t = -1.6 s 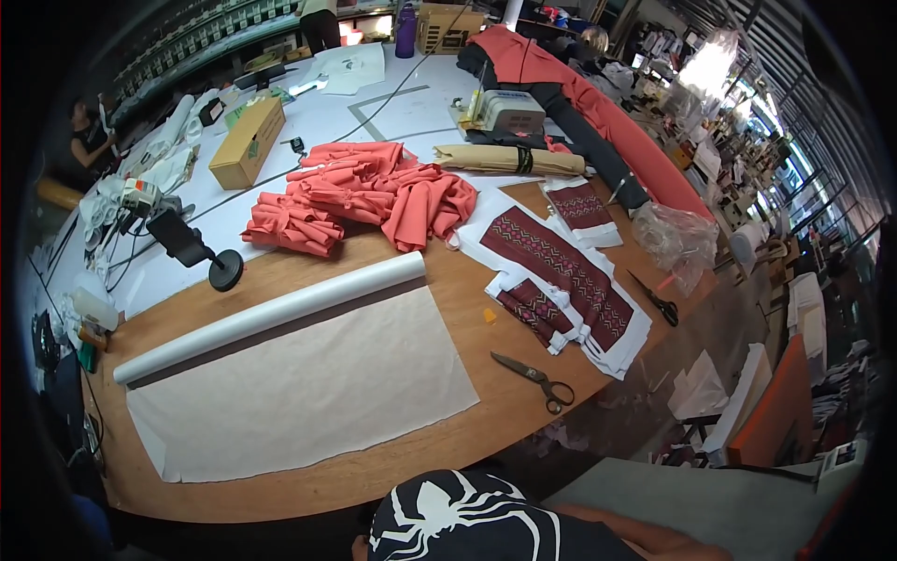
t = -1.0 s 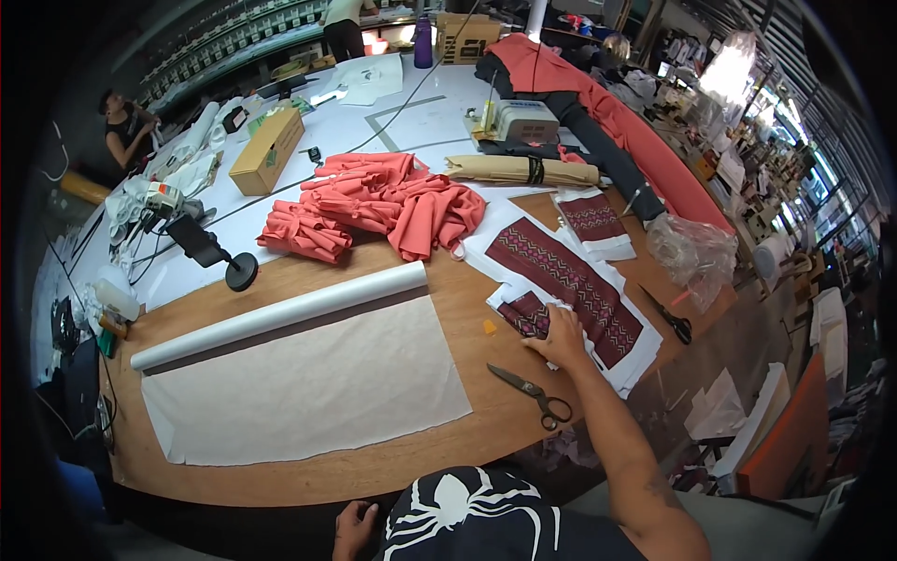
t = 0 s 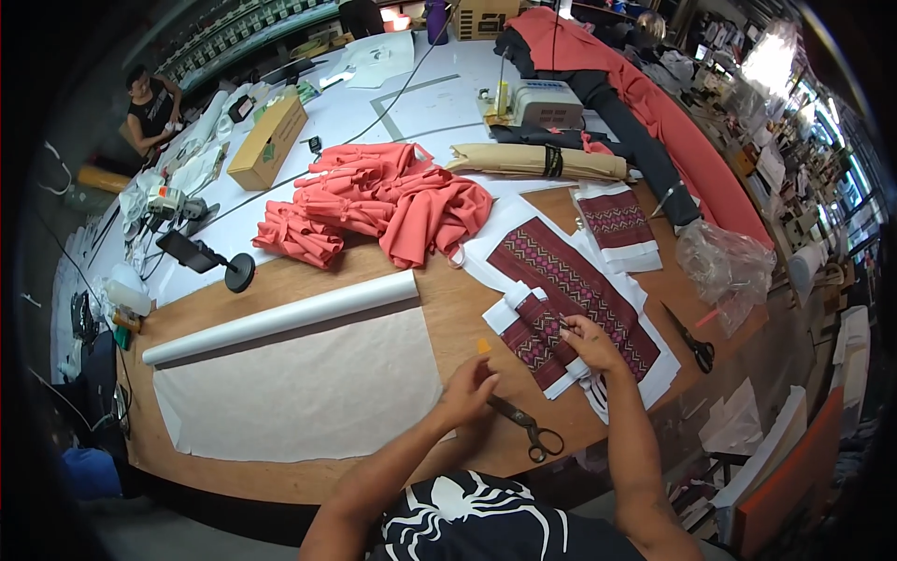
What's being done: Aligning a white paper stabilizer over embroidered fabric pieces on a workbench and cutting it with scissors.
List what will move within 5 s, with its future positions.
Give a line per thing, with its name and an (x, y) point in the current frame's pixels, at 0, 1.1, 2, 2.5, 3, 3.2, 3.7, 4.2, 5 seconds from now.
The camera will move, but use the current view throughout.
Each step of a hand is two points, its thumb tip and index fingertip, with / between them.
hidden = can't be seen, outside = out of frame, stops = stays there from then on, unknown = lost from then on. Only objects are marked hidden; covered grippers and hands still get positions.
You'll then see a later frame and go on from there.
left hand: (495, 375)/(491, 362) (491, 424)/(491, 403) (475, 467)/(478, 446) (512, 484)/(517, 463) (561, 507)/(566, 489) (563, 513)/(569, 496) (558, 532)/(568, 512) (490, 491)/(497, 470) (365, 463)/(352, 450)
right hand: (561, 333)/(560, 324) (560, 334)/(559, 326) outside outside outside outside outside (476, 423)/(477, 422) (618, 406)/(620, 403)

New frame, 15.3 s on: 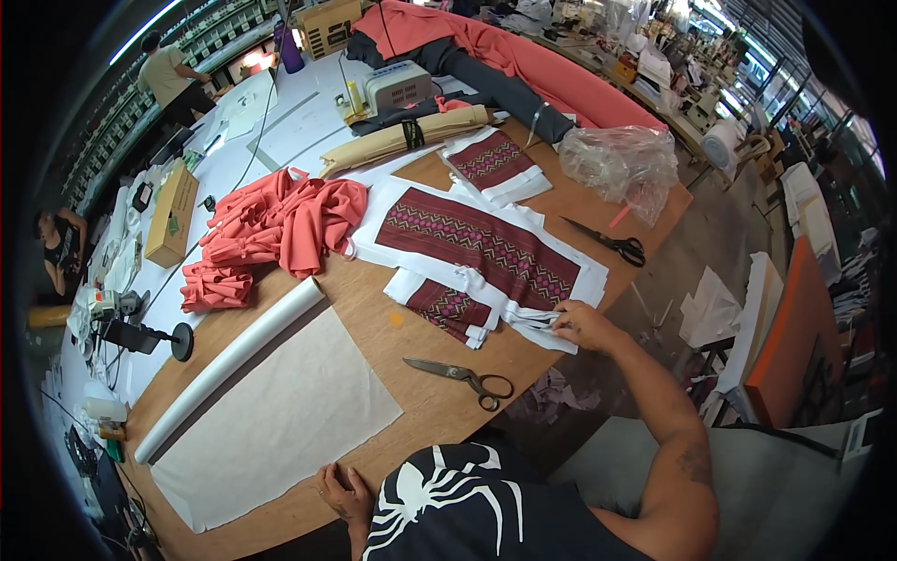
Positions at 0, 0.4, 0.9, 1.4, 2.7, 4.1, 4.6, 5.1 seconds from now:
left hand: (350, 473)/(334, 466) (350, 472)/(334, 466) (349, 473)/(334, 466) (350, 473)/(335, 466) (359, 472)/(344, 464) (487, 392)/(477, 385) (382, 448)/(374, 442) (258, 500)/(250, 498)
right hand: (558, 334)/(556, 329) (565, 324)/(558, 321) (558, 339)/(559, 327) (565, 307)/(567, 306) (577, 336)/(570, 322) unknown

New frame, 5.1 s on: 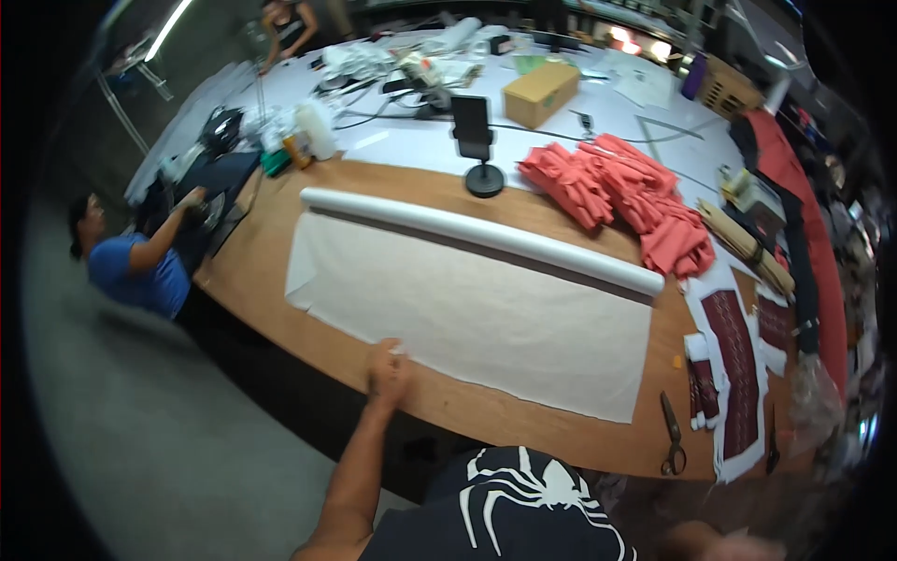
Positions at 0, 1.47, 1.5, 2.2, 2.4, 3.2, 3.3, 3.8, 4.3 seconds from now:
white paper stabilizer roll with unrolled sheet: (471, 288) (468, 299) (465, 300) (444, 327) (445, 333) (445, 343) (460, 343) (473, 339) (475, 335)
left hand: (398, 357)/(390, 346) (271, 307)/(260, 309) (269, 310)/(258, 311) (282, 358)/(264, 359) (287, 359)/(265, 364) (233, 355)/(230, 363) (247, 339)/(232, 345) (557, 336)/(565, 292) (617, 351)/(627, 299)
right hand: (695, 550)/(718, 527) (611, 419)/(621, 416) (609, 422)/(619, 418) (620, 455)/(628, 452) (621, 464)/(630, 460) (600, 474)/(610, 473) (598, 474)/(609, 475) (589, 473)/(601, 474) (597, 476)/(606, 476)

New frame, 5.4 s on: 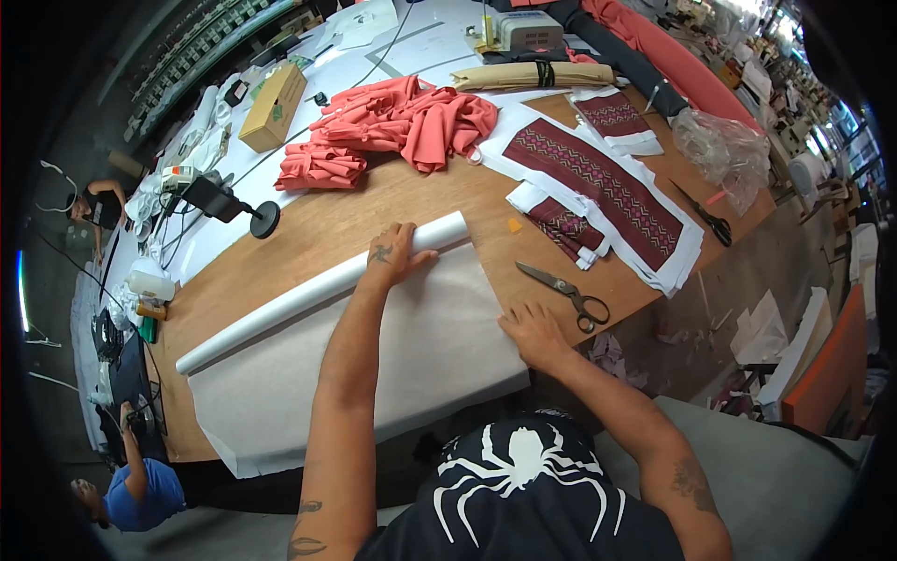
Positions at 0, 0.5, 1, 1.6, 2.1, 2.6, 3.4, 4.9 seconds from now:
white paper stabilizer roll with unrolled sheet: (350, 334) (341, 346) (336, 329) (333, 328) (329, 327) (321, 331) (330, 366) (324, 318)
left hand: (434, 254)/(413, 229) (444, 294)/(426, 266) (441, 265)/(426, 233) (470, 262)/(441, 228) (471, 260)/(442, 226) (399, 277)/(372, 238) (323, 371)/(301, 348) (317, 296)/(303, 270)
right hand: (517, 332)/(504, 318) (522, 372)/(510, 359) (519, 370)/(511, 361) (522, 371)/(509, 358) (479, 307)/(482, 280) (470, 298)/(482, 267) (488, 324)/(492, 297) (492, 356)/(501, 329)

